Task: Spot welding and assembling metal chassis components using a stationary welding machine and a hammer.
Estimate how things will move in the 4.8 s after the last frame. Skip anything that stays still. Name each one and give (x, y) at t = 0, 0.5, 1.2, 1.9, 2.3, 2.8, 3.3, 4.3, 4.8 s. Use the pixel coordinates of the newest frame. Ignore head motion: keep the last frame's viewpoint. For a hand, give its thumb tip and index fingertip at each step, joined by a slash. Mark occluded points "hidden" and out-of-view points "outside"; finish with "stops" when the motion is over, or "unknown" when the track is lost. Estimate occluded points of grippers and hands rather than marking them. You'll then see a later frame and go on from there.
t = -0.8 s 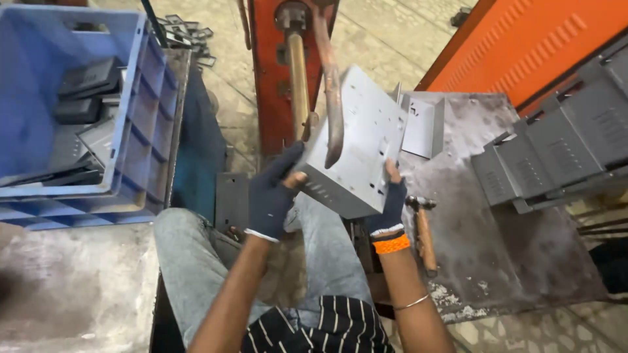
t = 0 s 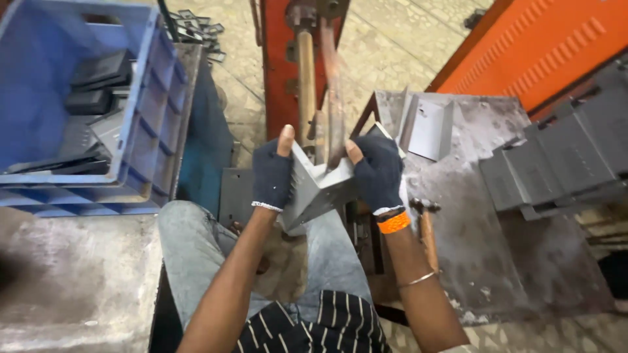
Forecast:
grey vented sheet-metal chassis: (329, 184) (329, 176) (317, 184) (323, 174) (331, 134) (312, 137) (320, 137) (336, 191) (359, 169)
ball-peen hammer with wooden handle: (427, 228) (425, 204) (363, 216) (387, 232) (396, 217) (395, 201) (397, 211) (437, 217) (437, 217)
left hand: (287, 129)/(285, 163) (276, 129)/(286, 168) (276, 137)/(290, 176) (275, 179)/(293, 199) (268, 154)/(296, 143) (255, 152)/(280, 160) (264, 149)/(285, 144) (319, 162)/(305, 129) (310, 161)/(302, 115)
right hand: (350, 142)/(351, 151) (417, 201)/(419, 206) (345, 203)/(349, 207) (351, 219)/(357, 222) (356, 208)/(370, 190) (362, 199)/(375, 183) (391, 214)/(399, 204) (335, 152)/(332, 162) (341, 140)/(347, 148)

